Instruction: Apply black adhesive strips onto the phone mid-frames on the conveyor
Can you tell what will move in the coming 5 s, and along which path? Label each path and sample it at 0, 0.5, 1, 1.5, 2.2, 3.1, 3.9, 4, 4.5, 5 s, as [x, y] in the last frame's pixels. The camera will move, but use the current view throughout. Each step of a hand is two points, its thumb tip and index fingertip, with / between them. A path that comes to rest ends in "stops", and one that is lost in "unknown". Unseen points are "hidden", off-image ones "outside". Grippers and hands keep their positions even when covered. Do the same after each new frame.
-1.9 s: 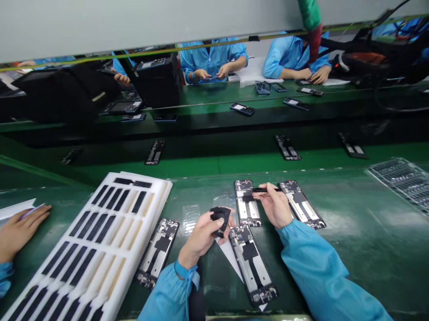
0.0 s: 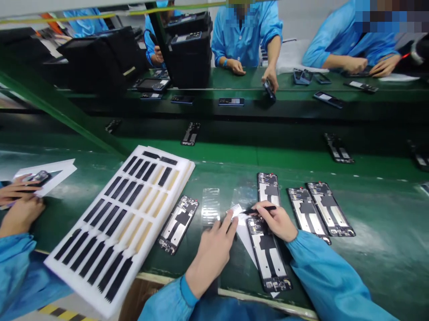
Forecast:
black tweezers: [260, 210] [262, 210] [257, 205] [263, 206] [270, 220] [302, 287] [306, 291] [306, 292] [306, 286] [304, 287]
stack of small black plastic parts: hidden hidden hidden hidden [217, 234] [287, 292] hidden hidden hidden hidden
left hand: [217, 241]/[236, 219] [220, 238]/[238, 216] [221, 237]/[238, 217] [226, 234]/[239, 217] [227, 234]/[228, 230] [274, 293]/[285, 282] [280, 301]/[289, 288] [279, 298]/[289, 287] [265, 292]/[289, 286] [266, 291]/[289, 285]
right hand: [258, 207]/[252, 210] [258, 208]/[253, 211] [253, 205]/[247, 210] [262, 202]/[252, 207] [268, 219]/[258, 222] [299, 280]/[288, 281] [296, 281]/[290, 287] [296, 282]/[291, 288] [294, 282]/[296, 282] [288, 286]/[298, 292]

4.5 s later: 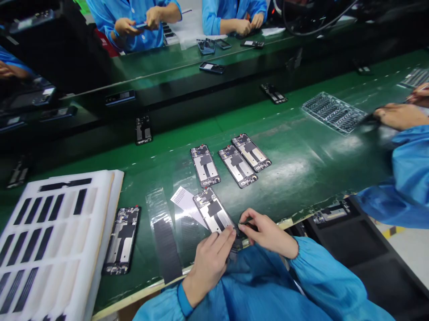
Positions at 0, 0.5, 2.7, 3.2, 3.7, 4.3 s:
black tweezers: [248, 224] [248, 225] hidden hidden [234, 231] [173, 213]
stack of small black plastic parts: hidden hidden hidden hidden [134, 270] [165, 252]
phone mid-frame: [215, 215] [215, 215] [221, 101] stops
phone mid-frame: [273, 93] [273, 93] hidden [223, 174] [218, 223] [200, 217]

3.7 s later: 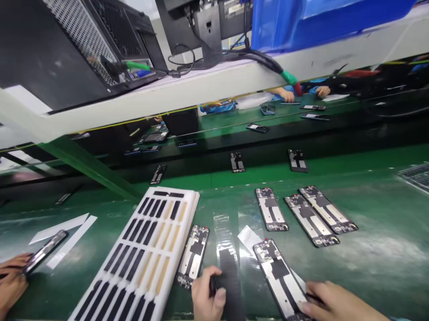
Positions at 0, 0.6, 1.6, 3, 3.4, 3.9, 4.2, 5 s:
black tweezers: [312, 299] [247, 243] [252, 252] [266, 193] [265, 196] [265, 196] [265, 200] [266, 203]
stack of small black plastic parts: [214, 284] [230, 283] [223, 262] [228, 218] [232, 215] [238, 211] [245, 213] [244, 214]
phone mid-frame: [282, 279] [279, 265] stops
left hand: [221, 290]/[221, 276] [225, 280]/[230, 255] [214, 243]/[231, 251] [233, 217]/[229, 209] [235, 227]/[248, 208] [240, 213]/[241, 203] [248, 211]/[250, 207] [247, 211]/[250, 207]
right hand: [300, 298]/[305, 301] [240, 236]/[241, 244] [247, 245]/[239, 243] [264, 187]/[265, 194] [263, 191]/[262, 198] [262, 191]/[260, 197] [263, 196]/[260, 202] [263, 198]/[259, 204]

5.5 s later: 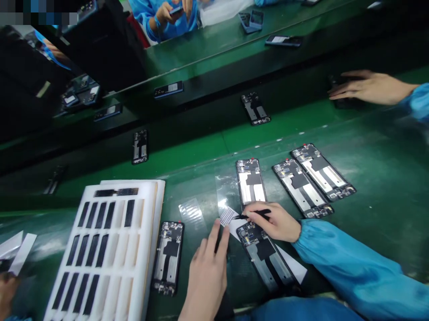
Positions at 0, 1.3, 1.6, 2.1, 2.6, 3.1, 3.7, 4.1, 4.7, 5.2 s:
black tweezers: [253, 214] [241, 198] [246, 198] [250, 204] [253, 204] [247, 204] [261, 203] [262, 217] [259, 220] [266, 216]
stack of small black plastic parts: [220, 235] hidden hidden hidden hidden hidden hidden [179, 253] [197, 255] [239, 268]
left hand: [214, 254]/[229, 228] [222, 244]/[232, 221] [223, 243]/[232, 220] [226, 242]/[233, 219] [224, 243]/[233, 220] [224, 244]/[233, 219] [227, 242]/[235, 220] [190, 253]/[189, 241] [205, 259]/[209, 252] [240, 270]/[245, 248]
right hand: [249, 215]/[243, 217] [235, 203]/[228, 206] [238, 199]/[232, 198] [244, 207]/[243, 210] [247, 209]/[244, 214] [241, 209]/[229, 209] [251, 203]/[239, 199] [254, 217]/[240, 208] [253, 221]/[241, 217] [261, 215]/[250, 216]

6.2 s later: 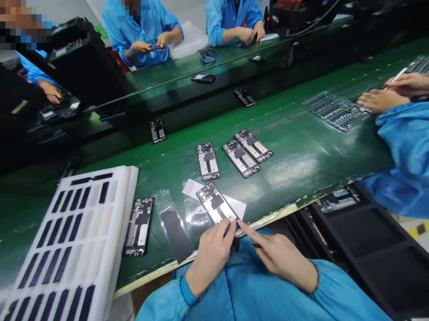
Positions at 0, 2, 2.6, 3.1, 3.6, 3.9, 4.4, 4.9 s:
black tweezers: [257, 244] hidden hidden [196, 205] [182, 204] [184, 201] [186, 198] [187, 207]
stack of small black plastic parts: [234, 241] hidden [158, 257] [165, 239] [175, 235] [174, 231] [168, 231] [153, 237]
phone mid-frame: [219, 209] [206, 116] stops
phone mid-frame: [245, 96] hidden hidden [225, 218] stops

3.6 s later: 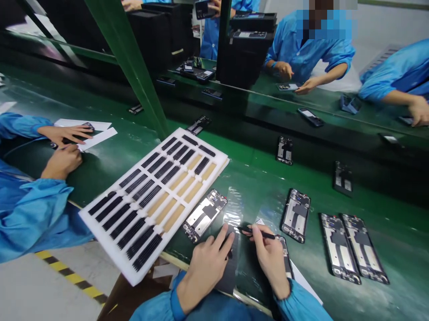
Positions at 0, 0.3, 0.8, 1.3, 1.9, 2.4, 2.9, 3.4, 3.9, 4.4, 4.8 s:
black tweezers: [259, 233] [263, 232] [270, 234] [276, 250] [278, 252] [275, 251] [312, 239] [292, 235] [316, 223] [304, 202] [305, 204]
stack of small black plastic parts: [226, 245] [228, 242] [228, 240] [235, 249] [245, 247] [246, 248] [230, 230] hidden hidden hidden hidden
left hand: [221, 254]/[233, 234] [224, 250]/[233, 234] [228, 248]/[236, 235] [230, 230]/[244, 233] [242, 230]/[253, 236] [251, 237]/[256, 236] [236, 232]/[235, 221] [239, 246]/[260, 230] [241, 235]/[261, 220] [256, 209]/[272, 200] [256, 209]/[274, 200]
right hand: [253, 227]/[247, 228] [257, 226]/[249, 226] [268, 229]/[259, 226] [277, 246]/[264, 237] [275, 248]/[263, 239] [273, 246]/[262, 237] [313, 232]/[299, 232] [292, 228]/[281, 230] [316, 214]/[304, 217] [307, 196]/[297, 200] [306, 197]/[296, 201]

